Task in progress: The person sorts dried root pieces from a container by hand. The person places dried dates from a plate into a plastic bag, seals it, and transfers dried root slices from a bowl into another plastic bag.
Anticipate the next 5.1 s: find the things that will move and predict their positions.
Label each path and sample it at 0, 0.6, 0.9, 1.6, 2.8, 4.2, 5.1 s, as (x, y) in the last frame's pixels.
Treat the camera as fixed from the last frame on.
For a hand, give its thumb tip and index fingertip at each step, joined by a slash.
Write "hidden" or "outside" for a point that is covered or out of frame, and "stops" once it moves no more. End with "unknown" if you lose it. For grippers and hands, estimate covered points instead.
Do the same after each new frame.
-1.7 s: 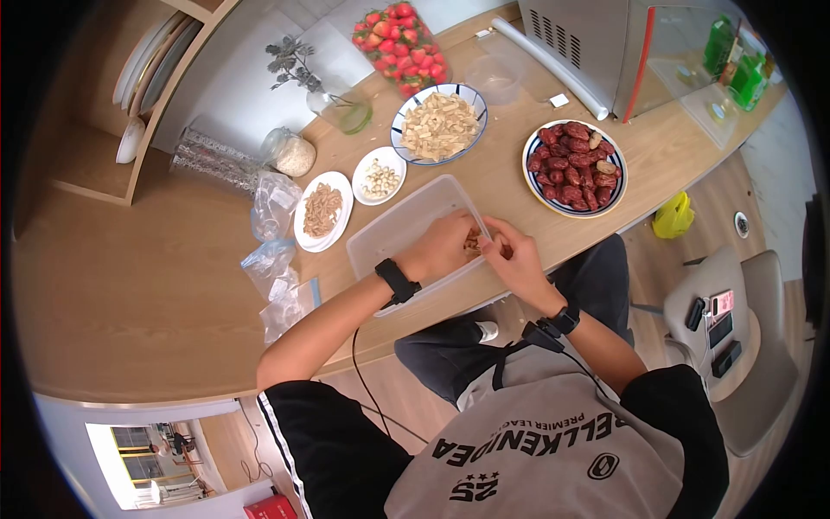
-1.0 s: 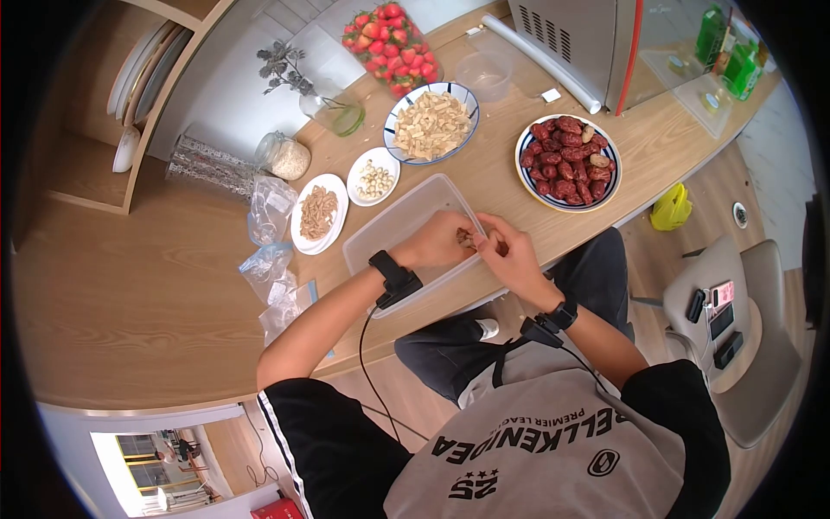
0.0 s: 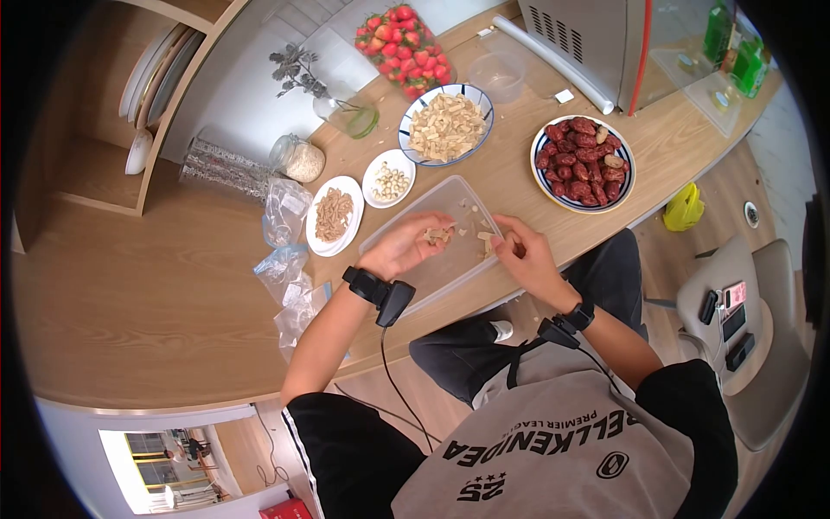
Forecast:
handful of dried root slices: (437, 236) (415, 232) (430, 252) (407, 260) (384, 293) (387, 280) (381, 288)
left hand: (442, 220)/(449, 220) (413, 210)/(421, 212) (427, 230)/(438, 226) (397, 243)/(412, 238) (351, 294)/(367, 264) (381, 294)/(383, 251) (373, 294)/(372, 260)
right hand: (490, 241)/(491, 220) (502, 233)/(499, 216) (458, 234)/(450, 215) (422, 208)/(423, 198) (385, 290)/(373, 288) (324, 234)/(326, 232) (384, 286)/(375, 283)

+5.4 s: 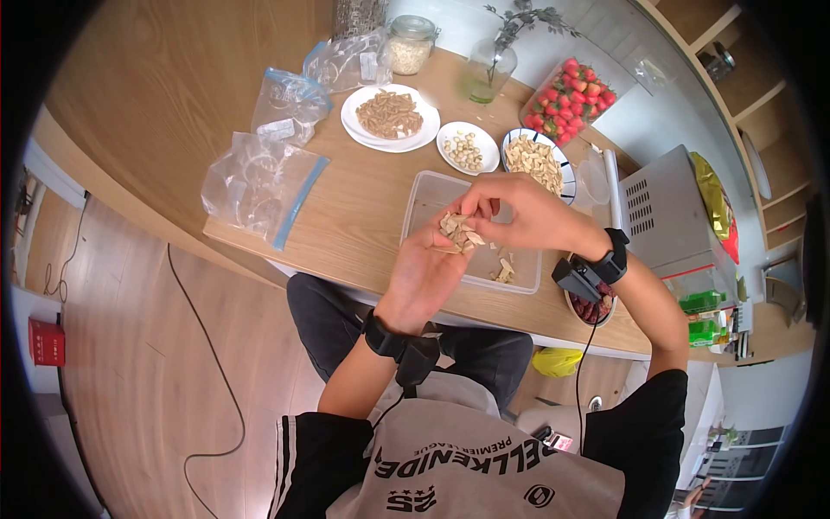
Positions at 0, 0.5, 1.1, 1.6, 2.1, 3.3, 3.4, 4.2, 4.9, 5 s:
handful of dried root slices: (458, 234) (449, 229) (446, 233) (462, 244) (449, 235) (462, 258) stops
left hand: (451, 239)/(473, 199) (428, 213)/(462, 194) (417, 213)/(457, 201) (431, 218)/(469, 211) (425, 213)/(463, 198) (426, 228)/(468, 221) (430, 228)/(472, 223) (434, 227)/(479, 220) (431, 230)/(469, 222) (431, 231)/(469, 222)
right hand: (474, 224)/(473, 216) (441, 149)/(443, 146) (463, 209)/(446, 197) (481, 234)/(465, 218) (481, 159)/(480, 158) (474, 251)/(467, 237) (474, 251)/(467, 237) (486, 247)/(479, 237) (475, 252)/(467, 241) (474, 252)/(468, 240)

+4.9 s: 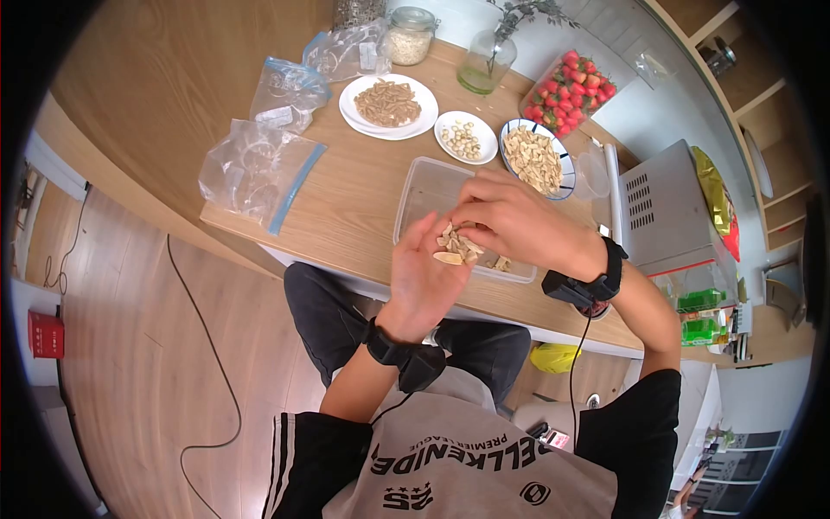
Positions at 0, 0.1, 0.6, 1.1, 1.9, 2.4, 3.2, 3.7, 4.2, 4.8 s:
handful of dried root slices: (456, 247) (457, 247) (454, 238) (447, 235) (465, 258) (460, 252) (439, 229) (442, 247) (463, 246) (452, 242)
thin brown dried root piece: hidden hidden hidden hidden hidden hidden hidden hidden (465, 220) (410, 94)
left hand: (425, 214)/(464, 206) (425, 215)/(464, 207) (425, 209)/(467, 201) (421, 208)/(465, 199) (432, 223)/(470, 213) (431, 217)/(470, 208) (411, 206)/(455, 191) (412, 211)/(457, 201) (433, 213)/(475, 209) (429, 210)/(471, 206)
right hand: (469, 236)/(461, 224) (468, 236)/(462, 224) (464, 190)/(462, 180) (424, 102)/(423, 101) (479, 253)/(469, 239) (481, 245)/(478, 235) (419, 120)/(421, 115) (464, 253)/(453, 241) (477, 234)/(473, 223) (409, 100)/(415, 102)

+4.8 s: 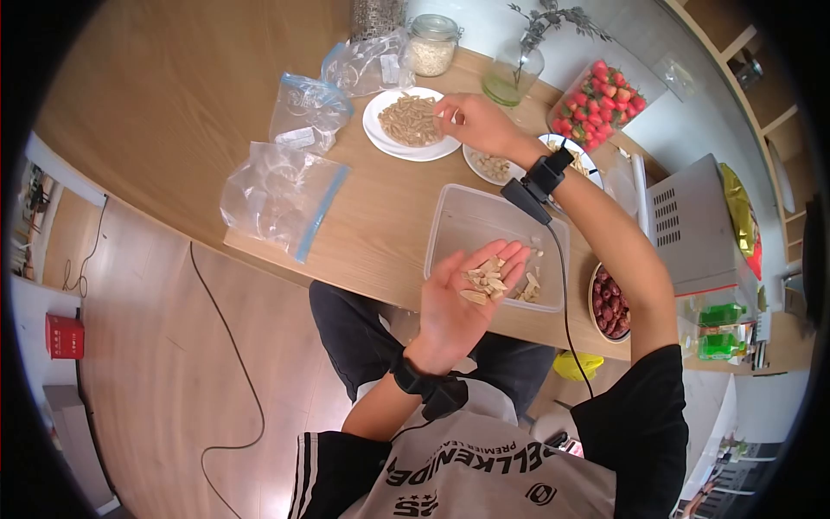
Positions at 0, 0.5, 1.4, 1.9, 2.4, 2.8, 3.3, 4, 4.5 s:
handful of dried root slices: (484, 280) (490, 290) (504, 306) (527, 315) (517, 316) (502, 314) (531, 323) (532, 324) (526, 309)
left hand: (461, 249)/(503, 241) (468, 262)/(500, 246) (499, 282)/(518, 261) (505, 285)/(540, 276) (507, 289)/(527, 274) (490, 287)/(511, 272) (513, 297)/(547, 285) (520, 304)/(548, 296) (512, 292)/(542, 280)
right hand: (437, 122)/(442, 124) (722, 410)/(666, 458) (684, 440)/(666, 462) (654, 392)/(629, 400) outside (516, 503)/(522, 494) (529, 360)/(540, 344) (623, 364)/(637, 359) (577, 318)/(586, 304)

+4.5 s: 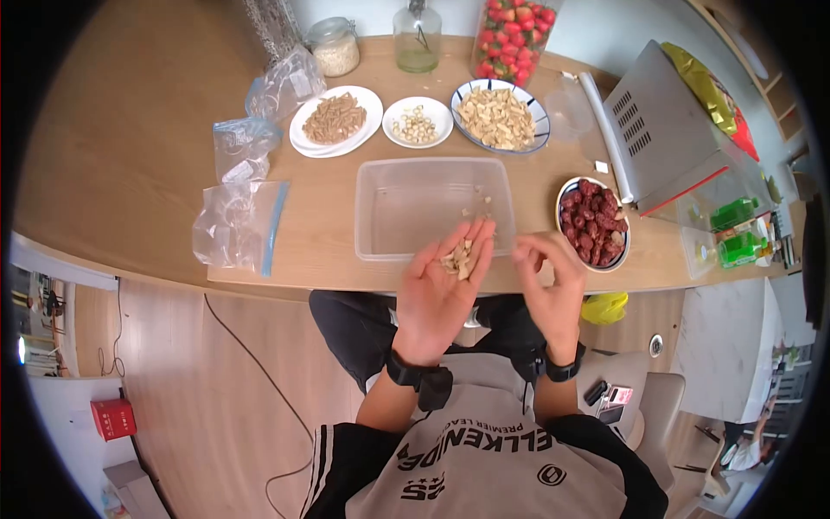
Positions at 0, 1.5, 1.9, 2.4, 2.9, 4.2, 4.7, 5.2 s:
handful of dried root slices: (458, 258) (470, 261) (468, 261) (457, 260) (473, 266) (465, 263) (470, 268) (466, 271)
small bunch of pale root slices: (546, 272) (516, 278) (529, 271) (545, 261) (515, 270) (554, 252) (519, 276) (512, 275)
left hand: (436, 245)/(467, 223) (446, 244)/(484, 223) (447, 244)/(484, 226) (435, 249)/(472, 228) (452, 249)/(490, 227) stops
right hand: (518, 252)/(523, 235) (491, 278)/(493, 258) (507, 278)/(514, 266) (521, 234)/(524, 221) (489, 268)/(488, 246) (528, 227)/(534, 211) (489, 268)/(489, 248) (479, 263)/(482, 247)

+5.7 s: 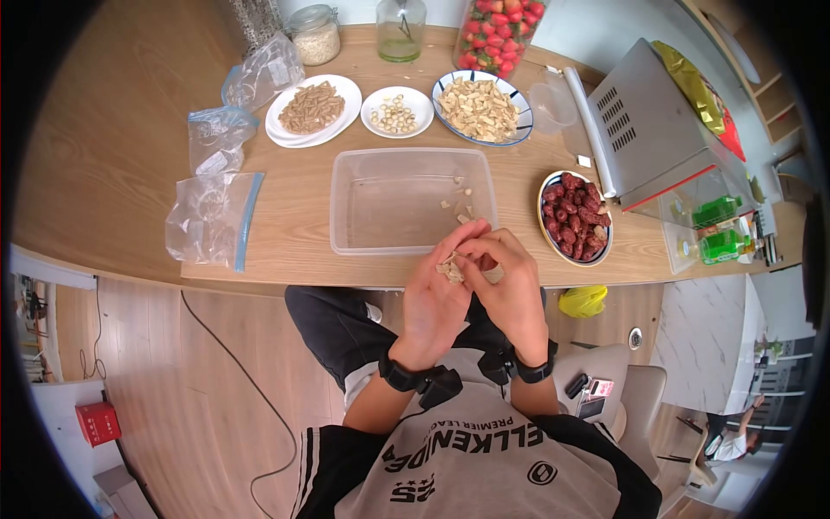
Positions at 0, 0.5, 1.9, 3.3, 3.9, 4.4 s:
handful of dried root slices: (447, 266) (447, 267) (444, 263) (412, 267) (402, 231) (413, 205)
clear rectangular plastic container: (412, 201) (412, 201) (412, 201) (412, 201) (412, 201) (429, 208)
pale dried root slice: hidden hidden (460, 259) (577, 241) hidden hidden
right hand: (462, 262)/(463, 245) (459, 262)/(461, 248) (467, 264)/(468, 240) (569, 254)/(589, 241) (516, 164)/(528, 148) (500, 241)/(515, 198)

